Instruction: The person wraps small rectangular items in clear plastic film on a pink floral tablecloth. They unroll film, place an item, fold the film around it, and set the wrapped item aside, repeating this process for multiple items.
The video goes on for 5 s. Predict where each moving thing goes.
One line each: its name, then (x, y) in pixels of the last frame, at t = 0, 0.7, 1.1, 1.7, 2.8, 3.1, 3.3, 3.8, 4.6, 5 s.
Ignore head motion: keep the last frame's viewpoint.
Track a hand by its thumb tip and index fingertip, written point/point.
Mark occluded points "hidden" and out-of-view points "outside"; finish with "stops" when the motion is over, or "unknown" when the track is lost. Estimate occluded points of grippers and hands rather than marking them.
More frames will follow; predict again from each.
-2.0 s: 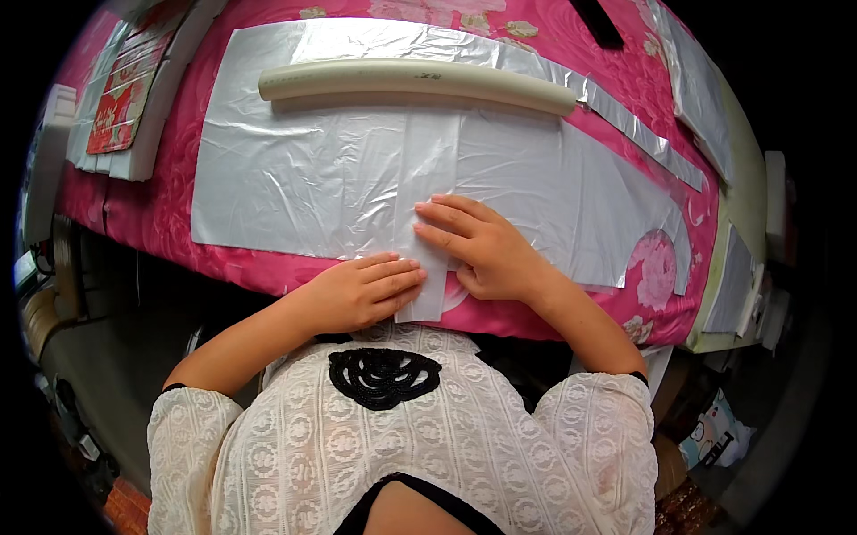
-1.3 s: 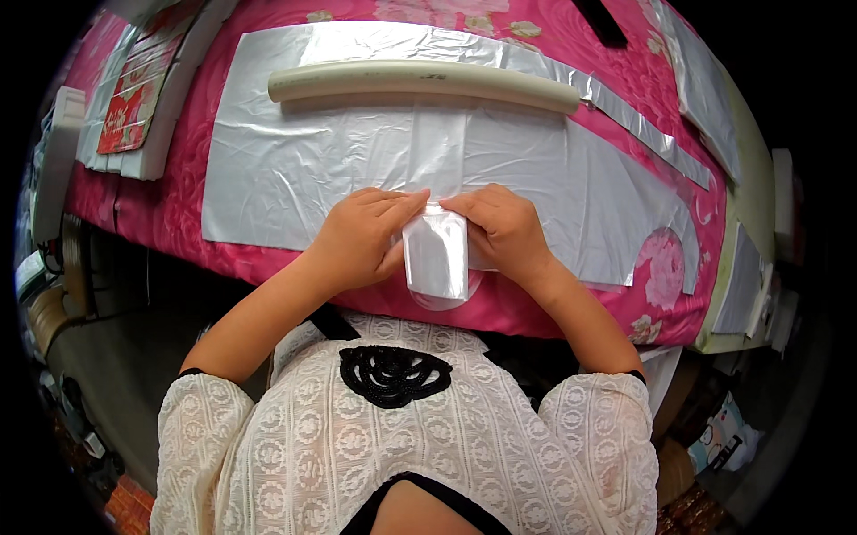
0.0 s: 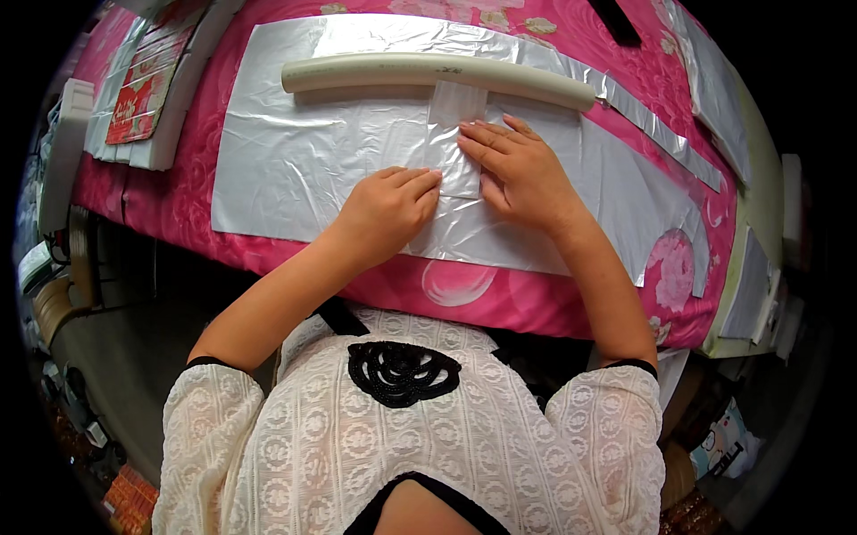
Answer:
thin translucent plastic apron: (454, 150) (453, 246) (444, 188) (444, 183) (429, 180) (350, 208) (302, 253) outside outside outside
left hand: (428, 201)/(432, 189) (423, 281)/(448, 241) (418, 214)/(394, 152) (444, 217)/(456, 163) (375, 276)/(396, 250) (327, 296)/(341, 297) (322, 293)/(331, 295) (315, 263)/(316, 234) (322, 243)/(334, 221) (330, 251)/(340, 227)
right hand: (483, 174)/(467, 141) (477, 252)/(462, 241) (469, 193)/(473, 206) (463, 186)/(478, 209) (426, 197)/(429, 139) (318, 248)/(323, 186) (289, 296)/(275, 253) (479, 8)/(476, 7) outside (517, 55)/(521, 32)

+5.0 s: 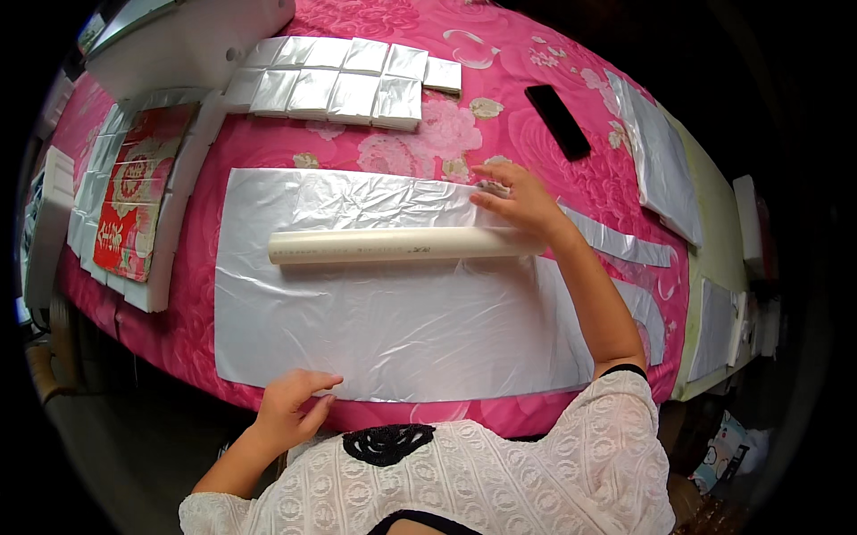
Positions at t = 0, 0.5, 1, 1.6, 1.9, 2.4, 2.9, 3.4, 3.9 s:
white plastic pipe: (408, 243) (441, 313) (473, 313) (508, 313) (499, 313) (506, 319) (495, 326) stops
thin translucent plastic apron: (402, 292) (402, 292) (510, 296) (452, 310) (383, 285) (390, 295) (412, 289) (419, 286) (453, 301)
left hand: (330, 399)/(337, 382) (454, 368)/(459, 306) unknown
right hand: (474, 199)/(476, 168) (512, 348)/(518, 310) (644, 307)/(649, 300) (463, 445)/(470, 416) (481, 433)/(509, 419) (485, 434)/(506, 422) (506, 287)/(506, 301) (617, 204)/(610, 194) (709, 206)/(702, 177)

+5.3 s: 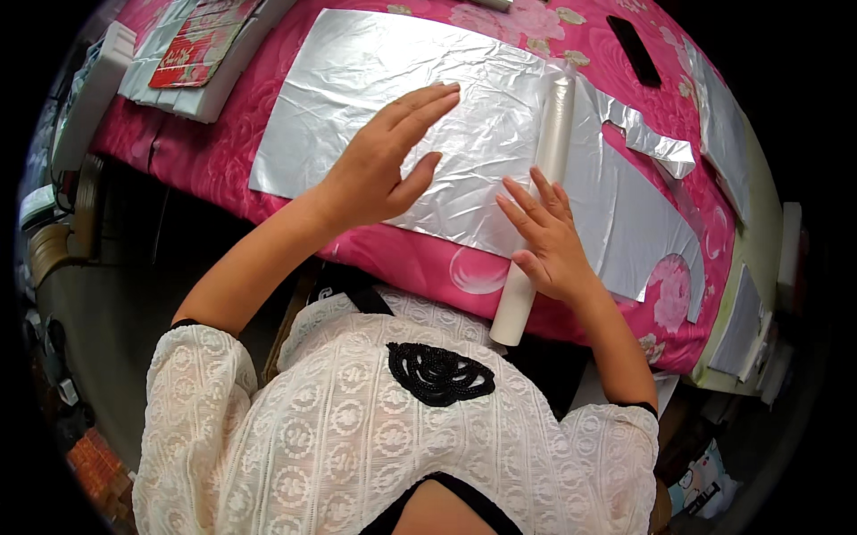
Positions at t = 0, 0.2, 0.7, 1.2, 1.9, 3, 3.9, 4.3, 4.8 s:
white plastic pipe: (538, 201) (440, 173) (461, 174) (335, 154) (300, 156) (401, 169) (380, 219) (367, 275) (451, 200)
thin translucent plastic apron: (449, 140) (406, 134) (416, 131) (345, 117) (287, 130) (413, 156) (403, 194) (549, 162) (478, 169)
left hand: (432, 161)/(467, 106) (326, 246)/(348, 197) (308, 233)/(334, 175) (262, 232)/(269, 182) (250, 278)/(305, 236) (343, 236)/(365, 253) (315, 280)/(352, 289) (301, 326)/(318, 323) (423, 212)/(444, 160)
right hand: (505, 258)/(499, 201) (407, 262)/(384, 210) (457, 267)/(447, 211) (307, 256)/(275, 207) (273, 89)/(301, 66) (405, 114)/(419, 109) (471, 112)/(474, 123) (627, 113)/(622, 115) (535, 87)/(533, 91)

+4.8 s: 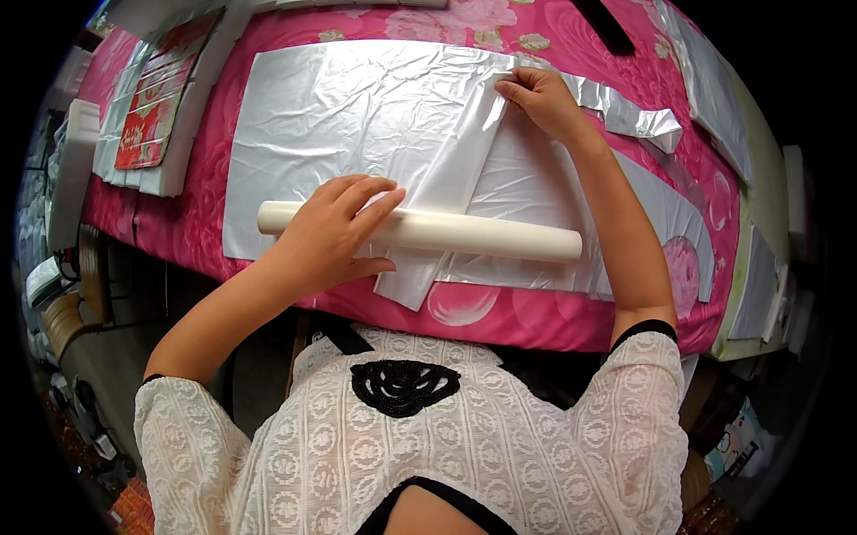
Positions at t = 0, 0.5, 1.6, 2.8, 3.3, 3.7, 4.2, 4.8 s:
white plastic pipe: (422, 230) (419, 215) (443, 70) stops
thin translucent plastic apron: (451, 185) (449, 176) (433, 206) (435, 159) (439, 157) (440, 162) (434, 231) (427, 177)
left hand: (393, 251)/(402, 196) (431, 342)/(449, 267) (405, 326)/(417, 312) (417, 205)/(410, 144) (448, 254)/(440, 185) (418, 215)/(427, 203) (409, 266)/(440, 227) (402, 185)/(380, 129)
right hand: (497, 85)/(496, 89) (514, 85)/(517, 65) (468, 270)/(430, 234) (458, 181)/(463, 199) (461, 192)/(473, 150) (476, 187)/(453, 155) (464, 236)/(445, 223) (450, 177)/(463, 196)

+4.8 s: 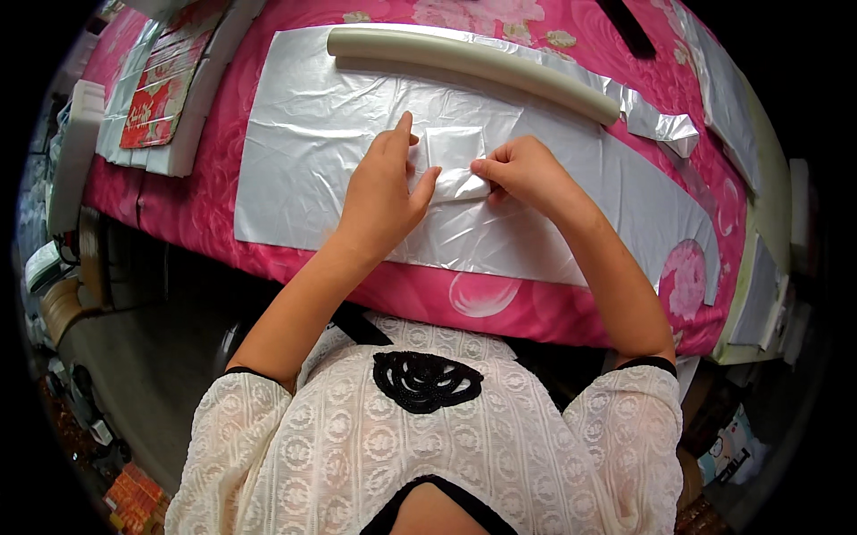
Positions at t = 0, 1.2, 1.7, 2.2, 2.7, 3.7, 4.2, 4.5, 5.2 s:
white plastic pipe: (478, 59) (478, 59) (478, 59) (478, 59) (478, 59) (570, 197) (578, 203) (580, 204) (611, 216)
thin translucent plastic apron: (457, 165) (379, 208) (387, 191) outside outside stops
thin translucent plastic apron: (455, 118) (455, 118) (455, 118) (455, 118) (455, 118) (455, 118) (623, 212) (610, 204) (564, 201)
left hand: (426, 172)/(406, 113) (359, 305)/(372, 305) (342, 276)/(336, 246) (362, 269)/(365, 234) (369, 275)/(377, 236) (557, 281)/(576, 212) (561, 284)/(583, 225) (561, 286)/(581, 227) (589, 257)/(588, 235)
right hand: (474, 166)/(485, 187) (344, 240)/(349, 180) (417, 186)/(418, 180) (503, 23)/(519, 17) (507, 19)/(532, 14) (703, 248)/(708, 236) (693, 238)/(701, 242) (670, 226)/(697, 209) (598, 257)/(594, 247)

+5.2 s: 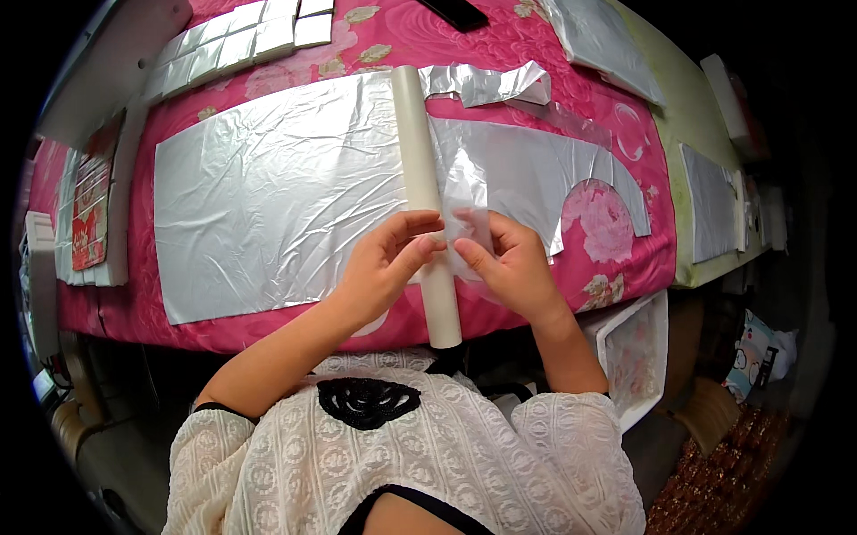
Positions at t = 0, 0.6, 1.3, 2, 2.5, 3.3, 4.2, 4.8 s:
thin translucent plastic apron: (435, 201) (398, 220) (417, 224) (388, 212) (329, 204) (321, 198) (330, 183) (320, 178)
left hand: (434, 246)/(443, 224) (411, 203)/(407, 208) (432, 225)/(429, 219) (404, 225)/(403, 229) (195, 242)/(194, 248) (397, 219)/(394, 167) unknown
right hand: (460, 241)/(458, 233) (383, 351)/(374, 326) (473, 222)/(474, 215) (429, 330)/(462, 315) (442, 332)/(470, 323) (420, 233)/(440, 232) (623, 93)/(616, 81) (240, 137)/(230, 123)

